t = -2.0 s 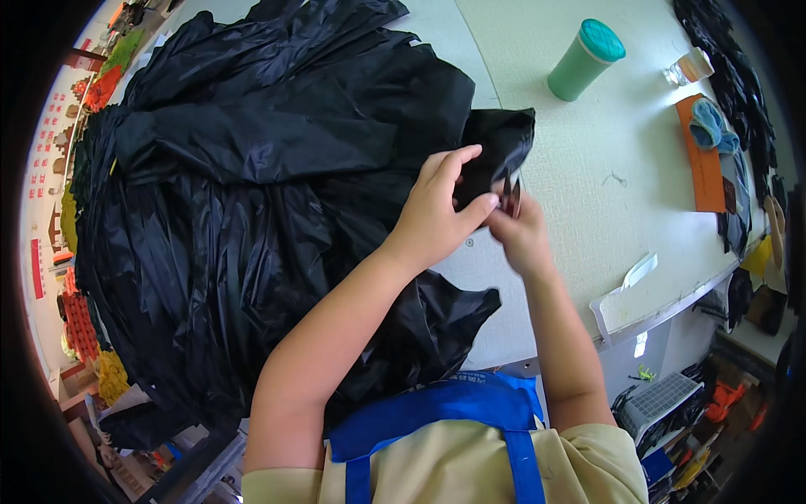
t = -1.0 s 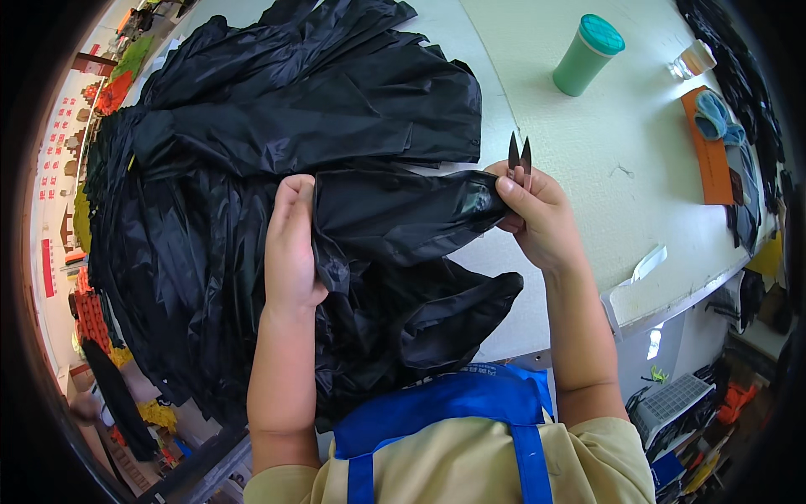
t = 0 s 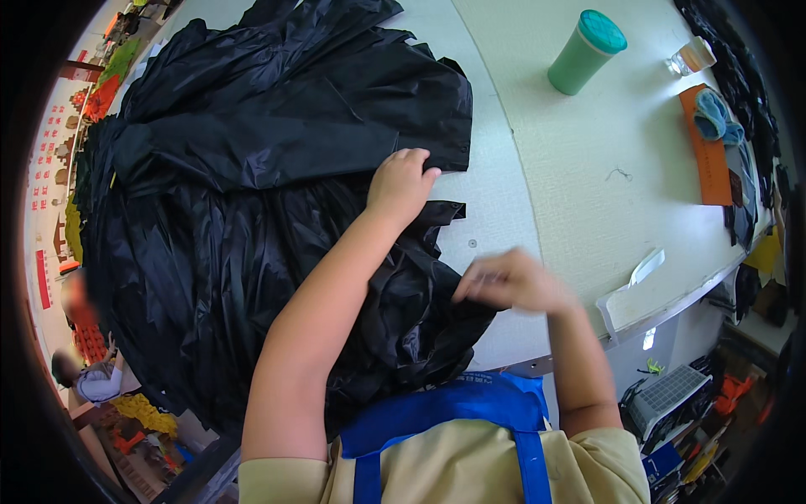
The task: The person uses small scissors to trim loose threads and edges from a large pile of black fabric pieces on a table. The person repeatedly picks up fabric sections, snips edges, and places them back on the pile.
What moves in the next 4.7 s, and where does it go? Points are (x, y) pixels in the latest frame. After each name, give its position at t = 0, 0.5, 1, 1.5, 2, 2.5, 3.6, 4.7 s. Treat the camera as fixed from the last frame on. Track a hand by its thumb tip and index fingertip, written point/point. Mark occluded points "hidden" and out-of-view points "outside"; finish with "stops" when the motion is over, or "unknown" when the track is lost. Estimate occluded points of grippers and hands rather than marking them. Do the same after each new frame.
small thread snips: (489, 278) (423, 204) (447, 148) (446, 208) (474, 210) (504, 213) (409, 306) hidden
black fabric garment piece: (346, 126) (341, 136) (332, 136) (320, 158) (312, 187) (285, 197) (281, 220) (300, 342)
left hand: (434, 175)/(430, 158) (411, 185)/(409, 144) (334, 184)/(324, 159) (322, 228)/(298, 182) (272, 279)/(220, 230) (346, 324)/(340, 298) (345, 333)/(341, 314) (380, 171)/(371, 129)
right hand: (472, 284)/(461, 278) (406, 219)/(399, 195) (417, 162)/(425, 105) (418, 223)/(415, 211) (461, 226)/(421, 199) (486, 232)/(480, 212) (400, 329)/(406, 294) (354, 355)/(318, 339)

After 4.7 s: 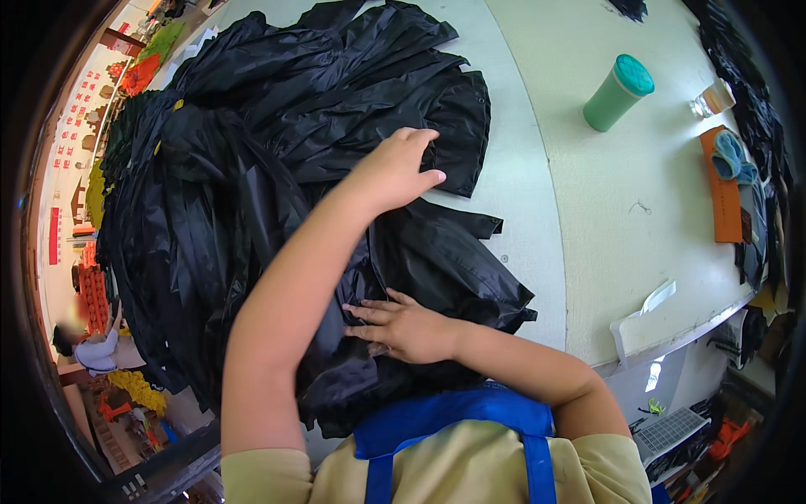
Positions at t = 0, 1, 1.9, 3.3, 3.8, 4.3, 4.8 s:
small thread snips: hidden (420, 214) (429, 174) (457, 171) (425, 183) (437, 176) (421, 178)
black fabric garment piece: (334, 328) (386, 287) stops
black fabric garment piece: (397, 126) (372, 171) (361, 203) (414, 165) (410, 166) (410, 163) (403, 178)
left hand: (436, 181)/(432, 142) (370, 205)/(362, 138) (335, 169)/(337, 170) (395, 171)/(406, 173) (392, 180)/(408, 182) (382, 177)/(394, 180) (378, 176)/(390, 199)
right hand: (382, 348)/(351, 328) (400, 224)/(406, 182) (402, 198)/(398, 179) (451, 184)/(456, 158) (430, 199)/(436, 173) (436, 191)/(441, 163) (439, 188)/(432, 162)

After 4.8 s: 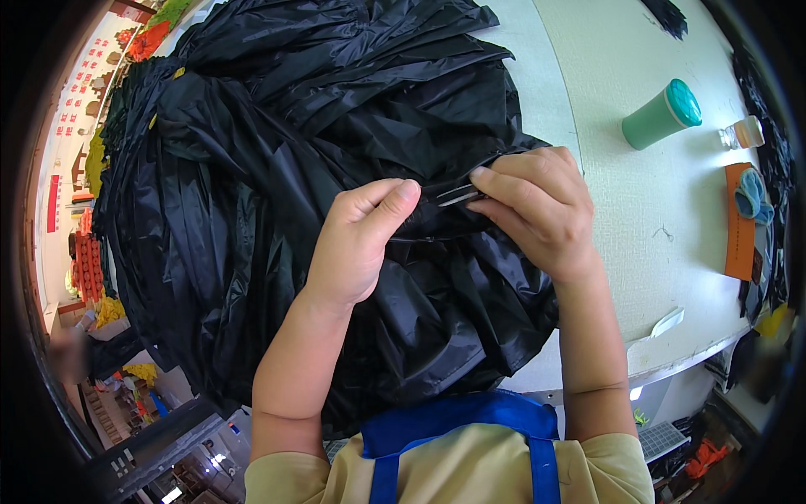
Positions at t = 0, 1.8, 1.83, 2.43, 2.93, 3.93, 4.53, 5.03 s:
small thread snips: (463, 193) (540, 200) (541, 201) (532, 222) (577, 175) (465, 246) (556, 105) (445, 242)
black fabric garment piece: hidden (436, 153) (437, 154) (425, 166) (411, 191) (413, 175) (379, 219) hidden
black fabric garment piece: hidden (439, 82) (439, 82) (439, 82) (439, 82) (439, 82) (440, 83) (425, 95)
left hand: (411, 184)/(423, 212) (440, 215)/(471, 176) (445, 223)/(485, 193) (431, 221)/(418, 174) (422, 247)/(416, 216) (433, 256)/(403, 235) (418, 300)/(429, 272) (432, 178)/(419, 125)
right hand: (482, 205)/(482, 178) (504, 206)/(504, 216) (504, 206)/(503, 215) (495, 225)/(480, 210) (555, 198)/(555, 177) (451, 271)/(467, 239) (527, 107)/(516, 105) (437, 219)/(423, 196)

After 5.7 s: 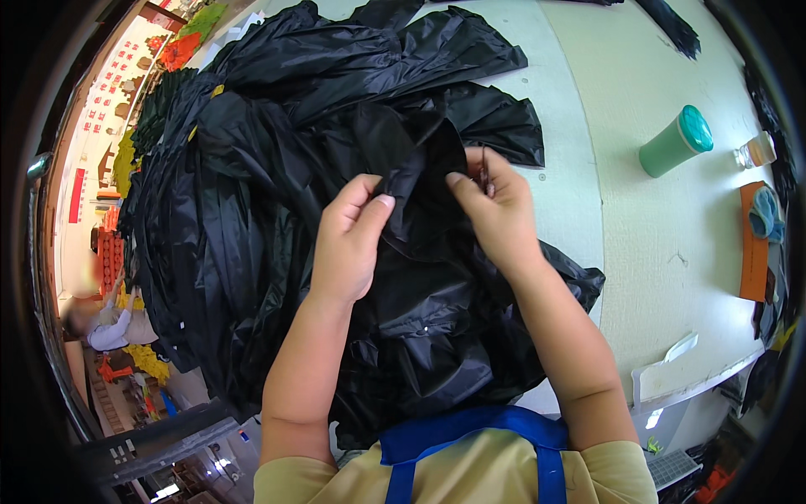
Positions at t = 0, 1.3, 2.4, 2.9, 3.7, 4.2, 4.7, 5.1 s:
small thread snips: (484, 176) (543, 166) (585, 185) (471, 189) (515, 221) (500, 260) (506, 201) (507, 146)
black fabric garment piece: (403, 164) (420, 203) (463, 278) hidden hidden hidden hidden hidden
black fabric garment piece: (485, 120) (485, 120) (472, 121) (431, 142) (434, 191) (431, 210) hidden hidden
black fabric garment piece: hidden hidden hidden hidden (446, 105) (454, 116) (424, 154) (427, 178)
left hand: (387, 195)/(397, 190) (361, 170)/(379, 152) (464, 150)/(465, 140) (448, 205)/(431, 188) (397, 199)/(401, 205) (424, 136)/(423, 132) (405, 157)/(399, 124) (409, 160)/(419, 172)
right hand: (449, 177)/(455, 158) (525, 184)/(514, 172) (544, 197)/(534, 189) (438, 191)/(441, 176) (476, 228)/(481, 223) (475, 260)/(466, 253) (485, 156)/(479, 130) (476, 163)/(475, 171)

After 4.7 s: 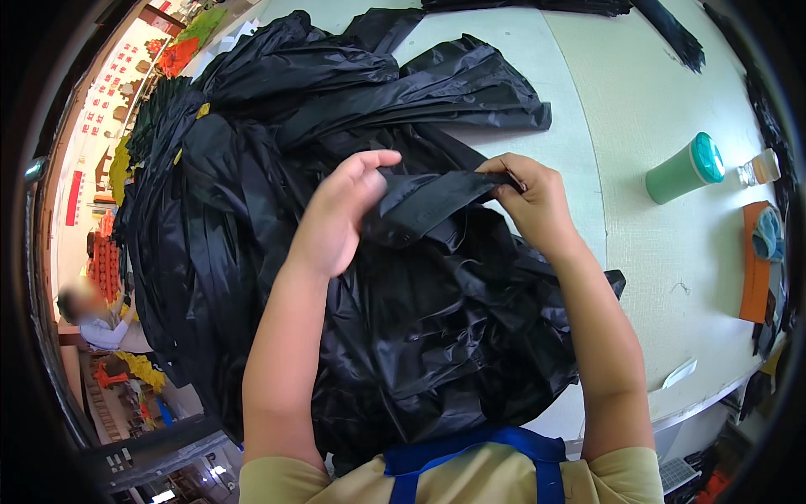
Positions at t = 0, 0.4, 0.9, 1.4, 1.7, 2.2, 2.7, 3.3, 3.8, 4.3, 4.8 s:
small thread snips: (510, 251) (516, 192) (523, 242) (469, 321) (497, 232) (464, 238) (470, 281) (530, 218) (526, 265) (529, 271) (493, 385)
black fabric garment piece: (422, 195) (425, 232) (425, 236) (424, 233) (427, 242) (434, 234) (415, 258) (412, 255) hidden hidden hidden
bunch of black fabric pieces: (371, 88) (371, 88) (371, 88) (371, 88) (371, 88) (371, 88) (374, 83) (255, 62) (252, 129) stops
black fabric garment piece: hidden hidden hidden (494, 174) (494, 174) (494, 174) (494, 174) (494, 174) (401, 240) (419, 244) (361, 341)
left hand: (400, 201)/(394, 160) (405, 210)/(416, 221) (419, 216)/(430, 222) (415, 202)/(427, 226) (416, 201)/(430, 226) (427, 210)/(443, 225) (441, 143)/(435, 72) (255, 197)/(250, 159) (351, 343)/(350, 302) (434, 323)/(424, 265) (354, 399)/(355, 358)
right hand: (488, 193)/(483, 165) (480, 212)/(479, 219) (475, 238)/(475, 204) (459, 285)/(461, 258) (497, 246)/(515, 219) (479, 247)/(492, 223) (468, 287)/(447, 249) (508, 225)/(493, 206) (498, 266)/(494, 276) (496, 273)/(497, 285) (478, 356)/(469, 333)

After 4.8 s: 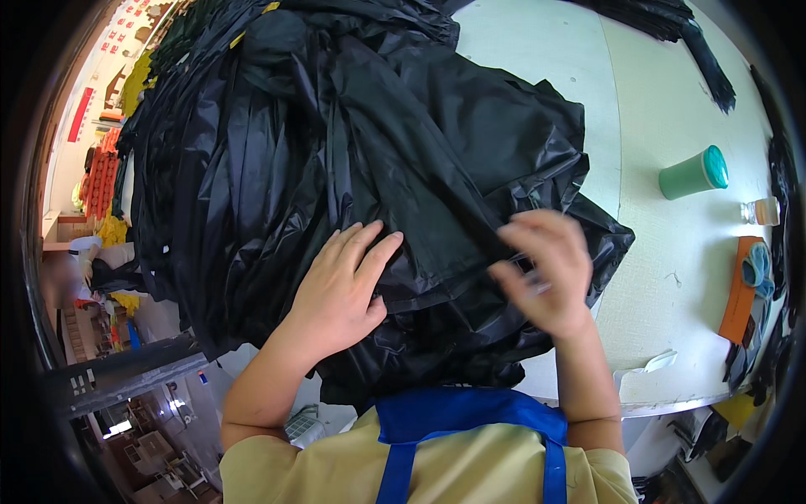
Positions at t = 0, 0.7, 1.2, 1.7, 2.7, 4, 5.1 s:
small thread snips: (534, 280) (506, 182) (463, 234) (460, 243) (603, 170) (525, 271) (569, 268)
black fabric garment piece: (422, 208) (402, 203) (403, 202) (407, 198) (428, 199) (439, 221) (493, 190)
left hand: (378, 293)/(397, 239) (383, 215)/(389, 219) (402, 233)/(415, 217) (405, 236)/(424, 223) (363, 221)/(391, 214) (395, 267)/(406, 228) (535, 208)/(517, 199)
right hand: (520, 253)/(525, 218) (476, 196)/(492, 164) (469, 254)/(475, 215) (466, 259)/(473, 227) (597, 183)/(596, 168) (507, 271)/(515, 264) (555, 279)/(579, 256)

